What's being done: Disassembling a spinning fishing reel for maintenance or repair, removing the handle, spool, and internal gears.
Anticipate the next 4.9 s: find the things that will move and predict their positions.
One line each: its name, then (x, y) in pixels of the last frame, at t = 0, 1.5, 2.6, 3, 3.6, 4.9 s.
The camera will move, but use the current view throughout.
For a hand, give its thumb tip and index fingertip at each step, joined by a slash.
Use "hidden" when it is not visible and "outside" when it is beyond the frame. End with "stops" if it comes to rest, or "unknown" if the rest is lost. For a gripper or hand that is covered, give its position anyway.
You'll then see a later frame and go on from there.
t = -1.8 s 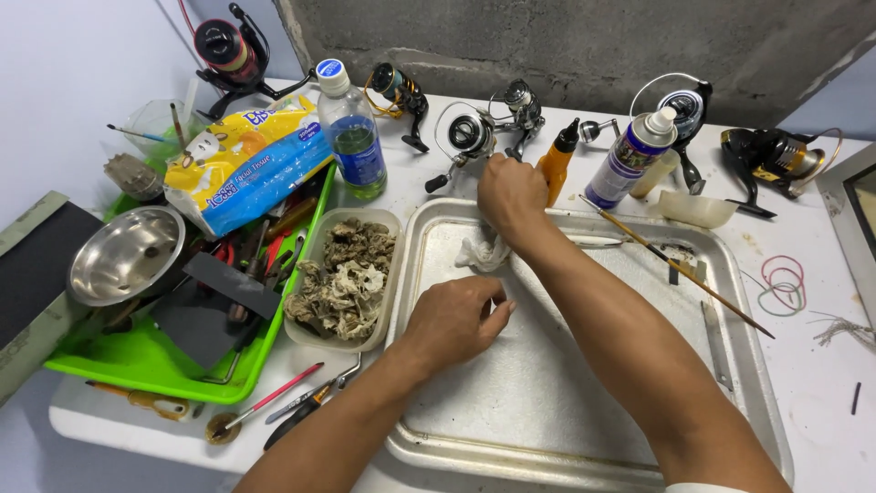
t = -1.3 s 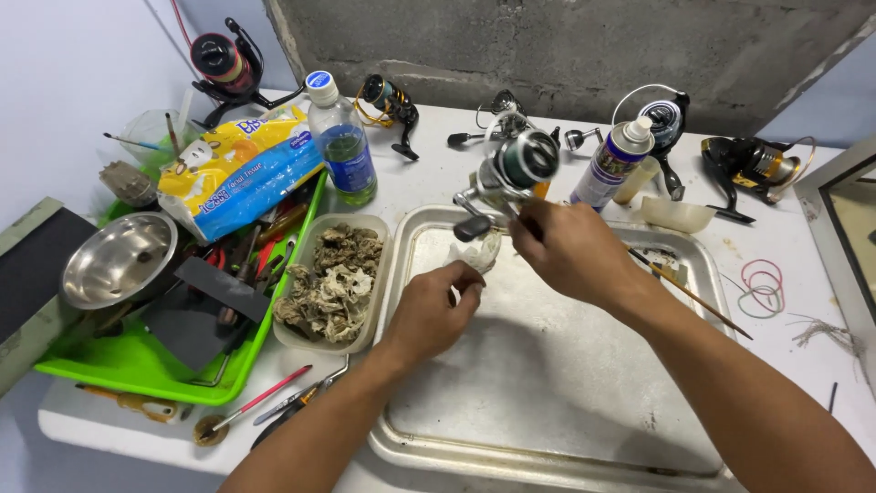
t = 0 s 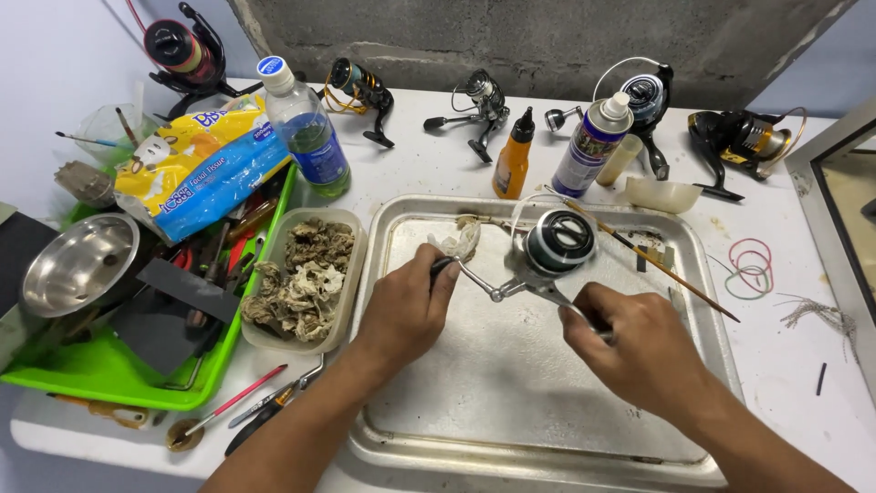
silver spinning reel with green line: (553, 251) (547, 250) (541, 268) (546, 256) (547, 264) (543, 263)
silver crank handle with black knob: (474, 279) (476, 275) (520, 316) (525, 319) (500, 316) (506, 303)
left hand: (456, 268)/(446, 275) (438, 259)/(446, 286) (502, 347)/(500, 343) (512, 360)/(509, 354) (415, 271)/(423, 233) (440, 257)/(446, 269)
right hand: (562, 316)/(576, 330) (586, 297)/(601, 319) (605, 286)/(603, 333) (610, 273)/(598, 328) (626, 268)/(614, 327) (638, 280)/(630, 338)

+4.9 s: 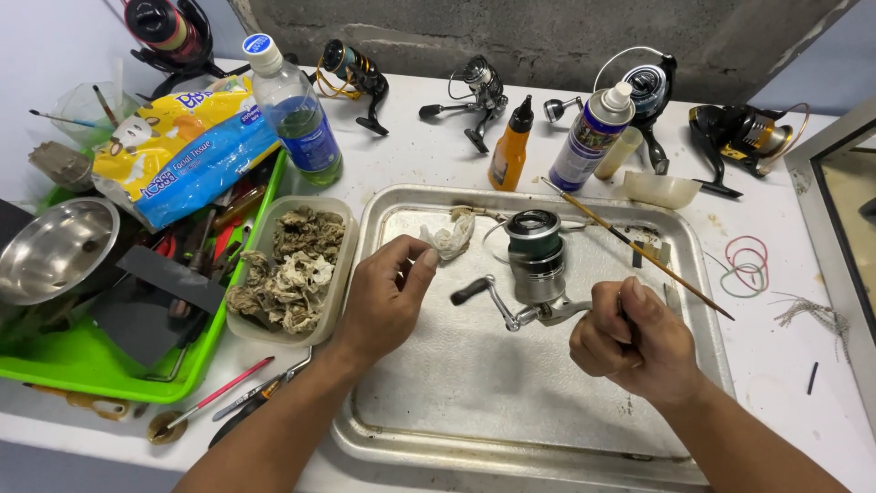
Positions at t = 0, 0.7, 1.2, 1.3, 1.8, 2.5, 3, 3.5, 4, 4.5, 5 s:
silver spinning reel with green line: (538, 260) (541, 260) (540, 260) (544, 259) (551, 251) (531, 263) (560, 249) (527, 260) (554, 243) (529, 253) (551, 249)
silver crank handle with black knob: (498, 301) (519, 311) (490, 295) (492, 295) (518, 333) (486, 302) (504, 305) (517, 348) (500, 302) (513, 331) (500, 301)
left hand: (432, 252)/(438, 263) (486, 360)/(485, 287) (464, 288)/(455, 289) (464, 286)/(454, 289) (504, 396)/(501, 366) (455, 300)/(454, 299) (474, 323)/(463, 323) (512, 409)/(506, 390) (469, 322)/(458, 313) (493, 379)/(498, 358) (465, 320)/(467, 301)
right hand: (635, 279)/(625, 339) (627, 280)/(615, 339) (630, 282)/(619, 343) (634, 282)/(621, 339) (622, 286)/(604, 335) (614, 308)/(603, 354) (662, 283)/(640, 337) (597, 311)/(593, 352) (650, 279)/(629, 341) (604, 306)/(596, 351) (632, 289)/(617, 338)

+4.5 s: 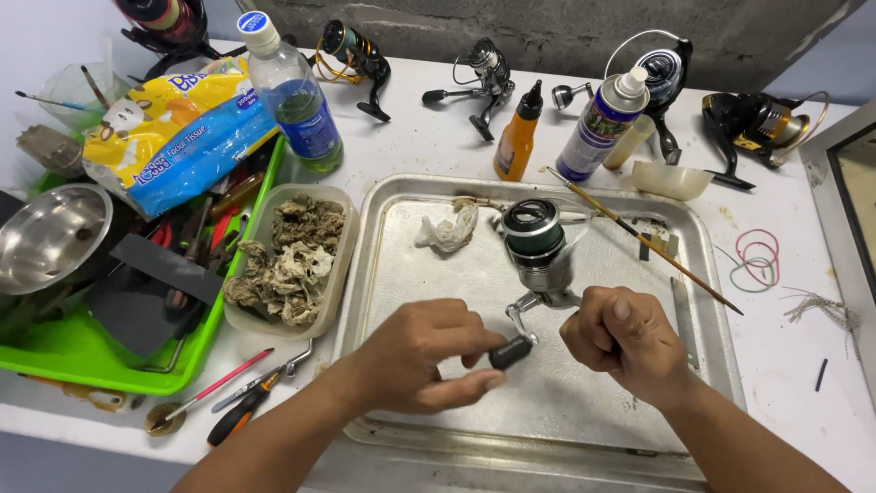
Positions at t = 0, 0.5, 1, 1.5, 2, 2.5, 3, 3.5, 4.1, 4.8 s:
silver spinning reel with green line: (538, 246) (561, 242) (544, 249) (562, 246) (537, 258) (504, 291) (505, 290) (478, 317) (457, 284) (467, 285)
silver crank handle with black knob: (520, 327) (506, 296) (522, 322) (515, 317) (532, 353) (514, 391) (522, 392) (572, 378) (528, 305) (518, 331)
left hand: (500, 376)/(505, 354) (470, 314)/(471, 294) (498, 365)/(509, 345) (485, 349)/(484, 337) (511, 364)/(511, 363) (509, 339)/(515, 353) (516, 343)/(519, 340) (505, 358)/(515, 297) (491, 319)/(503, 286) (496, 328)/(499, 313)
right hand: (617, 303)/(605, 348) (647, 285)/(629, 335) (617, 300)/(601, 345) (658, 268)/(633, 332) (622, 306)/(609, 353) (579, 358)/(581, 397) (596, 343)/(602, 383) (563, 281)/(532, 295) (521, 331)/(524, 281) (510, 343)/(517, 320)

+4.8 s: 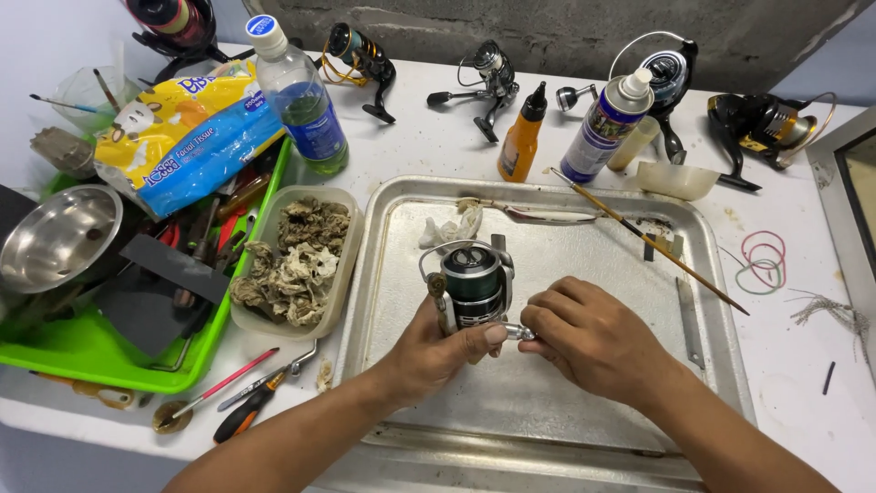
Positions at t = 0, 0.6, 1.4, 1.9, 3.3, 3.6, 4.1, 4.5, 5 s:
silver spinning reel with green line: (472, 286) (463, 292) (471, 306) (432, 278) (384, 250) (411, 265) (475, 333) stops
silver crank handle with black knob: (523, 333) (523, 317) (531, 305) (519, 314) (482, 287) (497, 295) (541, 307) (549, 317) (529, 372)
left hand: (501, 329)/(504, 315) (504, 332)/(489, 264) (483, 349)/(490, 280) (458, 322)/(468, 255) (418, 285)/(405, 222) (448, 306)/(443, 247) (486, 369)/(501, 305) (495, 374)/(502, 310) (497, 368)/(497, 295)
right hand: (515, 344)/(522, 322) (512, 344)/(531, 342) (562, 307)/(548, 287) (555, 320)/(557, 245) (595, 311)/(570, 255) (534, 344)/(528, 278) (558, 308)/(555, 288) (566, 333)/(552, 324) (527, 393)/(539, 391)

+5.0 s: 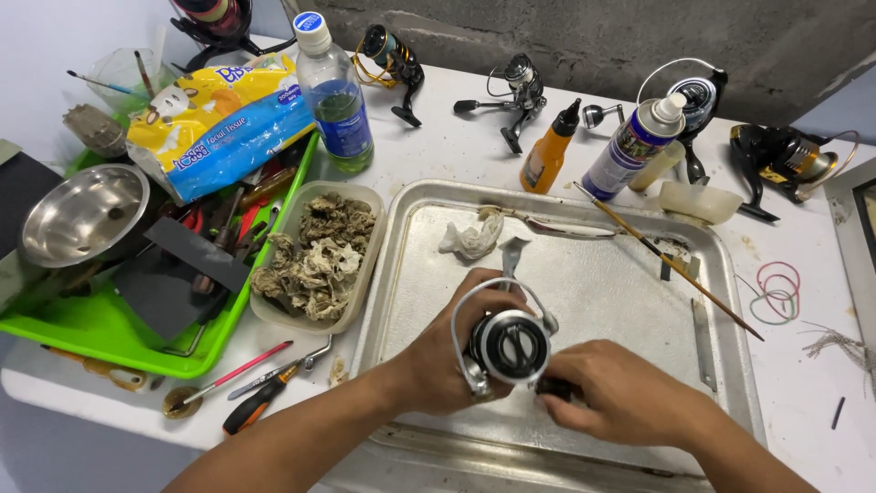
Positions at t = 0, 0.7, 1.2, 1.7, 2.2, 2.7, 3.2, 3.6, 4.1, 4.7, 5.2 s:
silver spinning reel with green line: (505, 345) (486, 287) (491, 308) (497, 318) (477, 293) (445, 273) (483, 285) (515, 317) (525, 323) (463, 259) (445, 262)
silver crank handle with black knob: (546, 386) (539, 357) (549, 351) (551, 357) (595, 334) (585, 279) stops
left hand: (521, 380)/(527, 307) (516, 334)/(514, 270) (512, 361)/(517, 279) (511, 375)/(520, 289) (495, 347)/(501, 272) (443, 307)/(489, 269) (499, 334)/(522, 302) (524, 364)/(518, 288) (523, 360)/(518, 291) (461, 272)/(491, 257) (424, 256)/(486, 275)
right hand: (542, 407)/(554, 406) (541, 399)/(567, 406) (551, 373)/(565, 373) (560, 375)/(562, 374) (622, 326)/(618, 354) (604, 301)/(602, 282) (602, 318)/(598, 296) (590, 333)/(577, 299) (548, 377)/(546, 281) (606, 297)/(603, 261) (601, 300)/(595, 270)

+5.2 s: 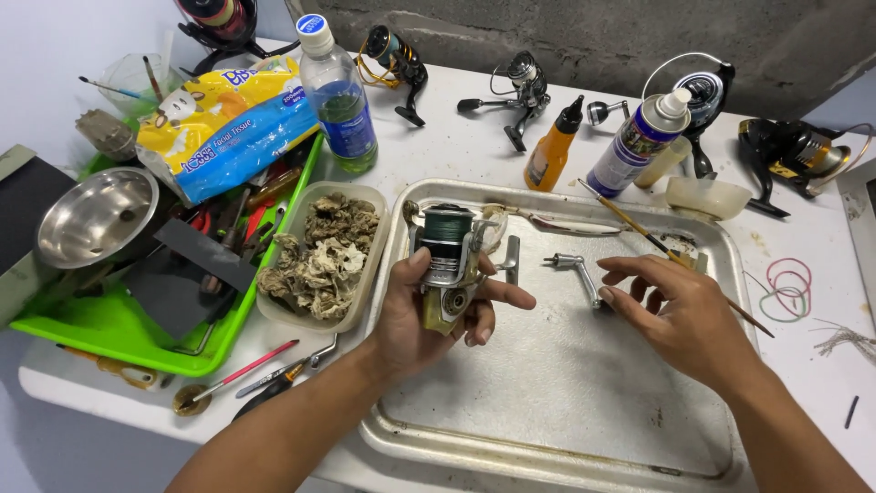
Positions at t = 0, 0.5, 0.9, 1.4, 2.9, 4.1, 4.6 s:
silver spinning reel with green line: (448, 259) (485, 270) (510, 300) (527, 314) (521, 328) (512, 305) (509, 310)
left hand: (427, 253)/(489, 271) (499, 309)/(514, 275) (529, 338)/(504, 283) (534, 342)/(513, 284) (512, 348)/(523, 320) (514, 340)/(520, 287) (513, 344)/(523, 284)
right hand: (606, 296)/(599, 266) (607, 301)/(601, 272) (603, 313)/(595, 280) (574, 361)/(564, 273) (614, 315)/(610, 294) (563, 309)/(561, 300) (563, 321)/(551, 304)

